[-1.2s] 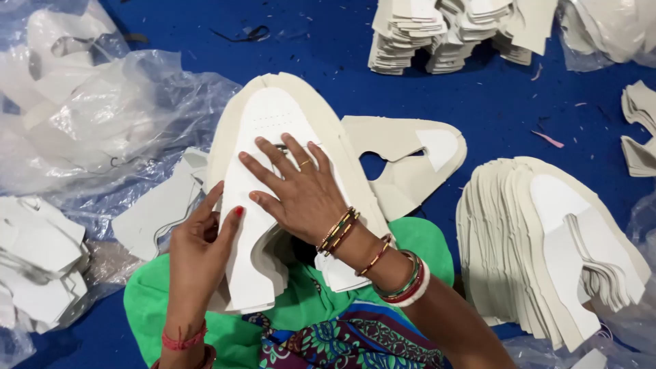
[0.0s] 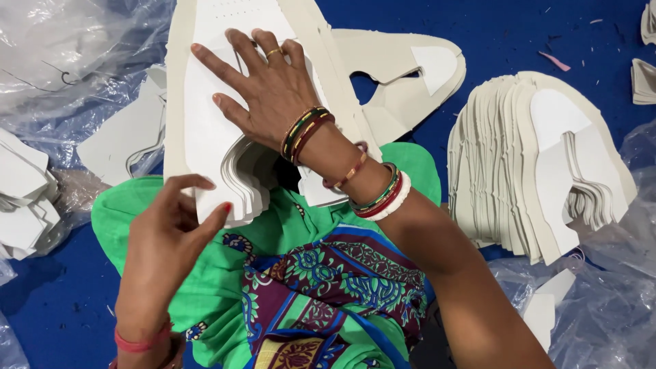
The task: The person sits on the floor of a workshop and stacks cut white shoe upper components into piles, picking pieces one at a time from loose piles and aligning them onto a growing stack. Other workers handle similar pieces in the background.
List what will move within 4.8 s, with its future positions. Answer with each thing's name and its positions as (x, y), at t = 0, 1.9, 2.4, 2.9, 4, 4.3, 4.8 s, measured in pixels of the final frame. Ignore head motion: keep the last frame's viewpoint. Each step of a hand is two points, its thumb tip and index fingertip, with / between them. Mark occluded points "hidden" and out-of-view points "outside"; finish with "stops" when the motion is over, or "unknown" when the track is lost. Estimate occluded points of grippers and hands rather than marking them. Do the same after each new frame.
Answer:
cream shoe upper with white toe cap: (402, 78) (402, 78) (402, 78) (401, 104) (246, 105) (248, 112) (256, 96)

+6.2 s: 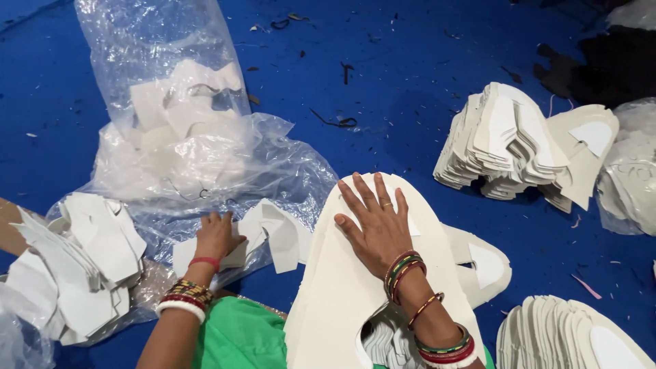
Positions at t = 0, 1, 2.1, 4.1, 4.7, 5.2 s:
white side panel piece: (220, 246) (232, 244) (210, 245) (323, 299) (430, 320) (423, 308)
left hand: (244, 240)/(233, 218) (221, 243)/(217, 238) (182, 253)/(168, 260) (323, 335)/(323, 306) (375, 288)/(330, 224) (371, 257)/(401, 235)
right hand: (336, 219)/(340, 183) (338, 217)/(342, 184) (408, 177)/(376, 176) outside/(409, 353) (448, 317)/(448, 288) (438, 306)/(442, 278)

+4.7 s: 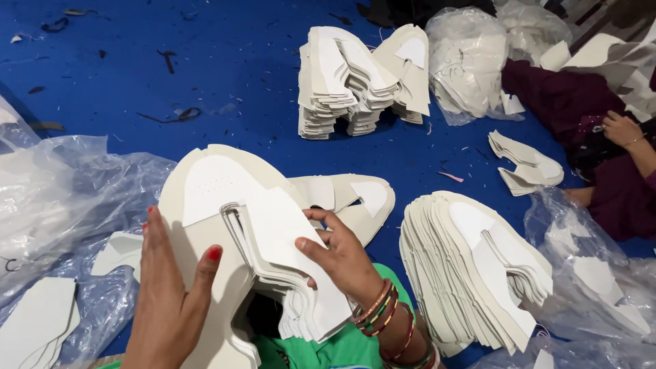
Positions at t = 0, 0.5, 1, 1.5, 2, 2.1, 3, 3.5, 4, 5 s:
white side panel piece: (292, 251) (282, 244) (280, 244) (280, 241) (285, 237) (283, 237) (270, 229) stops
left hand: (216, 251)/(149, 214) (208, 225)/(226, 190) (202, 230)/(234, 197) (226, 228)/(237, 197) (261, 237)/(232, 191) (261, 236)/(233, 191) (264, 235)/(236, 190) (206, 238)/(198, 189) (21, 294)/(8, 289) outside
right hand: (298, 240)/(300, 216) (290, 236)/(293, 210) (287, 237)/(292, 209) (288, 238)/(292, 208) (299, 274)/(303, 206) (316, 297)/(305, 250) (316, 299)/(328, 271) (279, 256)/(263, 214) (250, 258)/(250, 207) outside

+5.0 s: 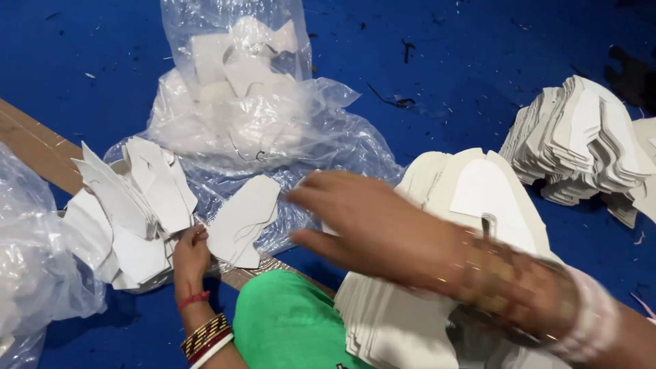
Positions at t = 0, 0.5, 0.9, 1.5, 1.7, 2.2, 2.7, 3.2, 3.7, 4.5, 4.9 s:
white side panel piece: (244, 217) (244, 217) (256, 204) (253, 207) (258, 188) (223, 104) (238, 189) (181, 254) (242, 223) (490, 261) (462, 258)
left hand: (201, 241)/(203, 228) (204, 235)/(201, 229) (220, 238)/(219, 233) (230, 223)/(236, 223) (236, 222)/(242, 224) (211, 206)/(238, 200) (227, 222)/(207, 179) (176, 285)/(150, 238) (245, 293)/(213, 223) (443, 275)/(434, 222) (448, 245)/(450, 197)
right hand: (298, 239)/(291, 198) (234, 254)/(236, 222) (237, 262)/(234, 224) (251, 216)/(248, 210) (273, 163)/(272, 158) (226, 106)/(193, 89) (252, 146)/(235, 138) (337, 98)/(329, 85) (271, 184)/(288, 168) (563, 359)/(521, 269) (585, 282)/(553, 248)

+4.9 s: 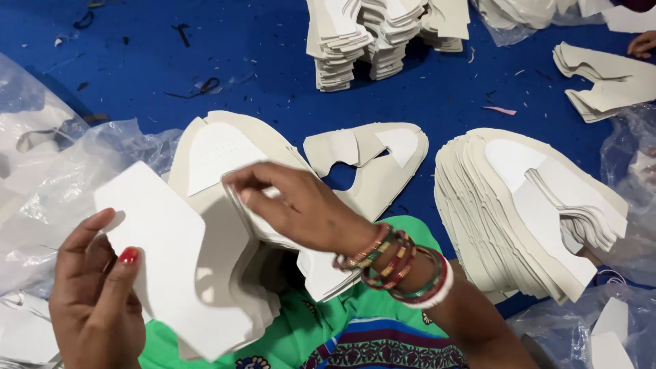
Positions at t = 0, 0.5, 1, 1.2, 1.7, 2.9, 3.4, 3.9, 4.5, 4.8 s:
cream shoe upper with white toe cap: (374, 164) (374, 164) (374, 164) (374, 164) (374, 164) (374, 164) (374, 164) (359, 167) (405, 106) (313, 108)
white side panel piece: (169, 251) (205, 255) (200, 248) (200, 246) (204, 258) (199, 261) (207, 242) stops
left hand: (132, 258)/(105, 217) (180, 246)/(171, 217) (182, 245)/(175, 224) (184, 244)/(175, 222) (190, 243)/(183, 217) (221, 338)/(211, 318) (234, 247)/(190, 201) unknown
right hand: (245, 200)/(225, 184) (240, 203)/(223, 167) (238, 201)/(221, 164) (238, 201)/(220, 164) (217, 226)/(189, 186) (216, 222)/(187, 190) (226, 213)/(198, 186) (370, 170)/(399, 165) (418, 113)/(436, 88) (387, 93)/(398, 64)

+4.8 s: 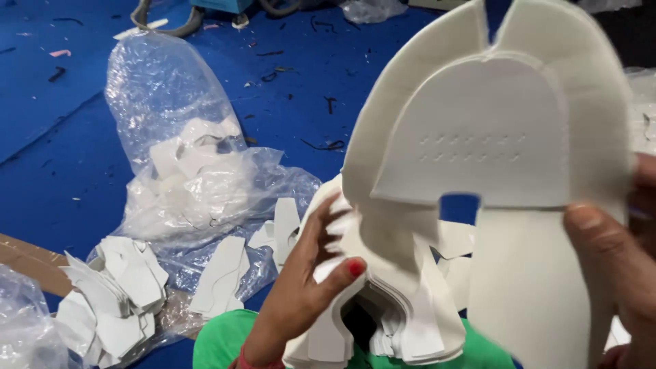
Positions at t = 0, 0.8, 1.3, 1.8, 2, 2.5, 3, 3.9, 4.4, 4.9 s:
cream shoe upper with white toe cap: (487, 195) (374, 243) (375, 250) (374, 250) (381, 250) stops
small stack of white side panels: (220, 275) (220, 275) (220, 275) (220, 275) (220, 275) (247, 268) (203, 247) (196, 248) (214, 250) (205, 261)
white side panel piece: (217, 272) (217, 272) (217, 272) (217, 272) (217, 272) (245, 265) (202, 242) (204, 246) (216, 252) (253, 95)
left hand: (354, 258)/(333, 197) (330, 299)/(321, 273) (330, 292)/(315, 262) (331, 297)/(314, 256) (272, 278)/(279, 259) (244, 271)/(220, 272) (195, 246)/(179, 234) (186, 285)/(212, 254) (225, 283)/(218, 261) (197, 269)/(170, 249)
right hand: (567, 207)/(580, 189) (404, 210)/(411, 189) (414, 211)/(418, 186) (346, 221)/(345, 187) (345, 223)/(343, 189) (343, 219)/(341, 184) (309, 242)/(304, 199) (207, 297)/(203, 265) (223, 264)/(207, 243) (319, 153)/(311, 116)

